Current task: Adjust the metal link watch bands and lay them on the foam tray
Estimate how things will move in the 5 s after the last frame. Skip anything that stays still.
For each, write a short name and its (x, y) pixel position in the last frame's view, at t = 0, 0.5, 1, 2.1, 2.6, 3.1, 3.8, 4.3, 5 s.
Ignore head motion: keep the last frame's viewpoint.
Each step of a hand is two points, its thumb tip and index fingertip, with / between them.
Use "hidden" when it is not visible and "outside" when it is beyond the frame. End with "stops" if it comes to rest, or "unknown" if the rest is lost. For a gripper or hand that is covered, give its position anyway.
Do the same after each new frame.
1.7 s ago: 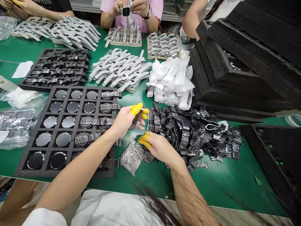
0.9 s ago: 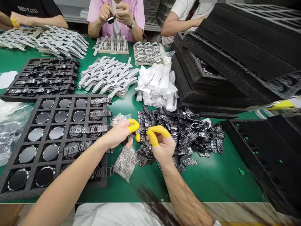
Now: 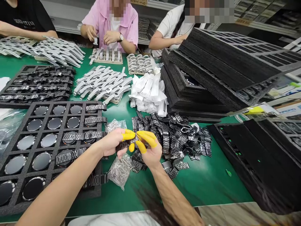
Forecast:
black metal link watch band: (127, 143) (129, 144) (145, 141) (138, 149) (137, 144) (137, 144) hidden hidden (123, 141)
round black watch case: (73, 122) (73, 122) (73, 122) (121, 128) (131, 137) (132, 138) (133, 139) (133, 140) (118, 129)
left hand: (138, 136)/(134, 141) (129, 120)/(135, 147) (104, 128)/(105, 129) (127, 123)/(120, 124) (121, 139)/(138, 134) (121, 139)/(138, 134) (133, 143)/(141, 138) (135, 144)/(142, 138) (122, 128)/(119, 124)
right hand: (137, 142)/(137, 135) (140, 149)/(132, 138) (153, 137)/(150, 136) (137, 141)/(130, 144) (132, 142)/(128, 148) (136, 139)/(131, 146) (136, 138)/(132, 146) (136, 139)/(133, 146) (128, 140)/(126, 141)

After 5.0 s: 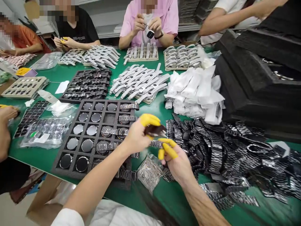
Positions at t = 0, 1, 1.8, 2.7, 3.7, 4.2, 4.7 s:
black metal link watch band: (157, 144) (155, 131) (165, 140) (174, 148) (170, 148) hidden hidden
round black watch case: (153, 130) (151, 128) (160, 139) (165, 143) (170, 141) (173, 144) (173, 141)
left hand: (158, 130)/(155, 125) (159, 134)/(160, 124) (154, 143)/(165, 132) (171, 154)/(175, 145) (151, 140)/(174, 136) (167, 147)/(176, 140) (170, 144)/(175, 141)
right hand: (163, 144)/(159, 144) (158, 142)/(156, 144) (172, 141)/(174, 138) (173, 145)/(167, 140) (169, 145)/(163, 150) (172, 143)/(168, 148) (172, 144)/(166, 148)

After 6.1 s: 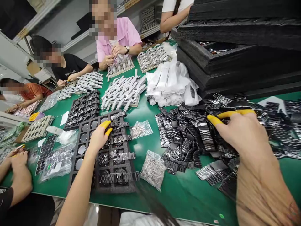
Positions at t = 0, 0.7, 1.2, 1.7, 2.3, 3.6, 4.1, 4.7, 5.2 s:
black metal link watch band: (118, 126) (116, 126) (108, 129) stops
black metal link watch band: hidden hidden hidden (142, 130) (135, 128) (159, 138) (153, 146) (181, 135) (182, 136)
left hand: (110, 129)/(110, 121) (106, 134)/(108, 128) (133, 139)/(133, 124) (146, 128)/(150, 132) (133, 120)/(141, 121) (157, 135)/(162, 133) (151, 128)/(166, 147) (106, 123)/(106, 121) (104, 121)/(103, 120)
right hand: (212, 118)/(218, 117) (239, 108)/(240, 109) unknown

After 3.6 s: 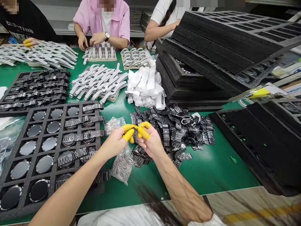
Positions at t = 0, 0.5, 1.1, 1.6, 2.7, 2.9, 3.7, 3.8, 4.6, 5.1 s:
black metal link watch band: (135, 135) (131, 143) (157, 133) (158, 135) (138, 138) (139, 137) (142, 139) (134, 135) (118, 129) (119, 128)
round black watch case: (73, 111) (73, 111) (73, 109) (74, 107) (133, 130) (134, 130) (134, 130) (122, 120) (111, 119) (111, 119)
left hand: (134, 132)/(137, 130) (133, 125)/(142, 144) (75, 113)/(74, 111) (72, 110)/(70, 109) (124, 135)/(138, 126) (125, 134)/(139, 125) (133, 131)/(135, 125) (125, 121)/(120, 118) (125, 116)/(121, 121) (124, 119)/(121, 121)
right hand: (139, 128)/(141, 129) (141, 145)/(138, 131) (164, 123)/(157, 130) (162, 125)/(154, 133) (133, 134)/(132, 140) (137, 131)/(134, 138) (142, 130)/(134, 133) (132, 143)/(128, 138) (132, 151)/(132, 152) (133, 157)/(133, 158)

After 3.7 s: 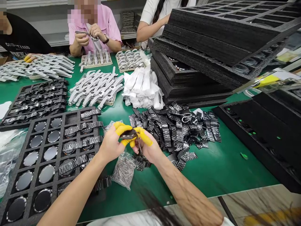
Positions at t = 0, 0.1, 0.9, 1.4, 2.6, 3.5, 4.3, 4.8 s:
black metal link watch band: (139, 143) (131, 139) (115, 134) (116, 133) (132, 136) (133, 136) (132, 137) (131, 141)
round black watch case: (128, 134) (114, 127) (96, 130) (97, 130) (122, 136) (124, 138) (120, 137) (125, 137)
left hand: (129, 135)/(131, 129) (119, 126)/(115, 123) (120, 121)/(118, 126) (120, 124)/(117, 126) (122, 140)/(130, 127) (124, 142)/(130, 130) (123, 136)/(131, 128) (121, 139)/(135, 130)
right hand: (137, 134)/(132, 137) (129, 148)/(126, 143) (132, 155)/(133, 155) (135, 161)/(134, 161) (133, 133)/(136, 132) (134, 130)/(136, 131) (136, 134)/(133, 140) (129, 139)/(129, 145)

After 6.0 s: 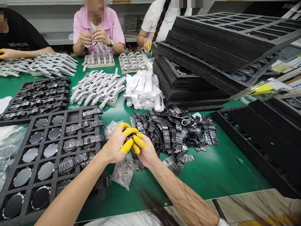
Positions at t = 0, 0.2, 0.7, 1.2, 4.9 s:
left hand: (132, 139)/(139, 133) (133, 139)/(140, 134) (132, 141)/(138, 135) (133, 141)/(139, 134) (96, 161)/(92, 167)

